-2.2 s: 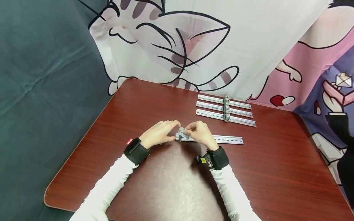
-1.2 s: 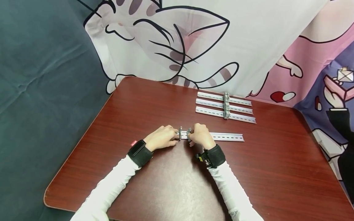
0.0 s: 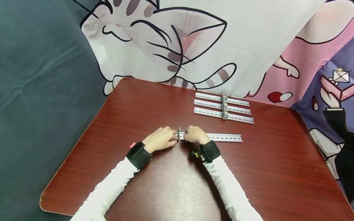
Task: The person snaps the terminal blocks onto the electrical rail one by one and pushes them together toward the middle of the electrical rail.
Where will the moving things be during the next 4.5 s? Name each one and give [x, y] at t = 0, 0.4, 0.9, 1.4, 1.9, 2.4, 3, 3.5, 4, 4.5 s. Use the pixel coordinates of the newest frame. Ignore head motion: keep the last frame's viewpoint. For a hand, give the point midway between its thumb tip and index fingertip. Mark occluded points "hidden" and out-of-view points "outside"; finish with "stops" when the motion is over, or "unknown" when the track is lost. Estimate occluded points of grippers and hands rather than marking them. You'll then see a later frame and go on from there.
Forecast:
gray terminal block: hidden hidden [157, 142] [156, 139] [159, 143] [176, 147] [209, 141] [228, 136] stops
left hand: [172, 142] [171, 144] [164, 136] [148, 142] [151, 145] [168, 148] [176, 141] [170, 138] stops
right hand: [183, 138] [183, 138] [183, 139] [182, 138] [187, 136] [174, 146] [206, 140] [226, 136] stops

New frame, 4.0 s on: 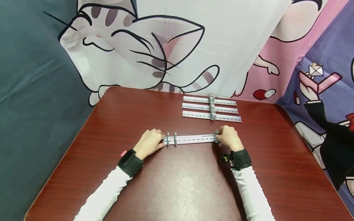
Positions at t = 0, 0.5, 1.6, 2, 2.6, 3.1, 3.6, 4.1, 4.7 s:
gray terminal block: [175, 139] [175, 139] [175, 139] [175, 139] [175, 139] [175, 138] [177, 138] [185, 138] [192, 137]
gray terminal block: [216, 137] [215, 136] [206, 137] [202, 138] [199, 137] stops
right hand: [214, 137] [214, 136] [203, 138] [198, 139] [195, 138] [171, 141] [173, 141] [182, 141] [189, 140]

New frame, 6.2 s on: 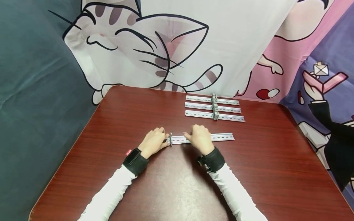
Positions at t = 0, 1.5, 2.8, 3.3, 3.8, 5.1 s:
gray terminal block: [171, 139] [178, 137] [187, 136] [190, 136] [192, 135] [197, 135]
right hand: [184, 137] [173, 142] [183, 142] [186, 141] [189, 140] [195, 139]

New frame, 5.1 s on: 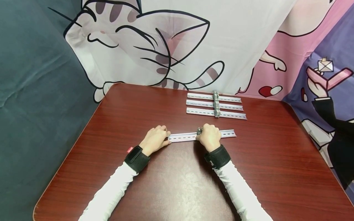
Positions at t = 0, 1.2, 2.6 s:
slotted metal rail: [202, 136] [202, 136] [218, 124]
gray terminal block: [201, 132] [202, 132] [219, 120]
gray terminal block: [199, 133] [200, 132] [217, 120]
gray terminal block: hidden [204, 131] [221, 119]
left hand: [165, 140] [158, 130] [160, 133]
right hand: [196, 136] [199, 137] [214, 124]

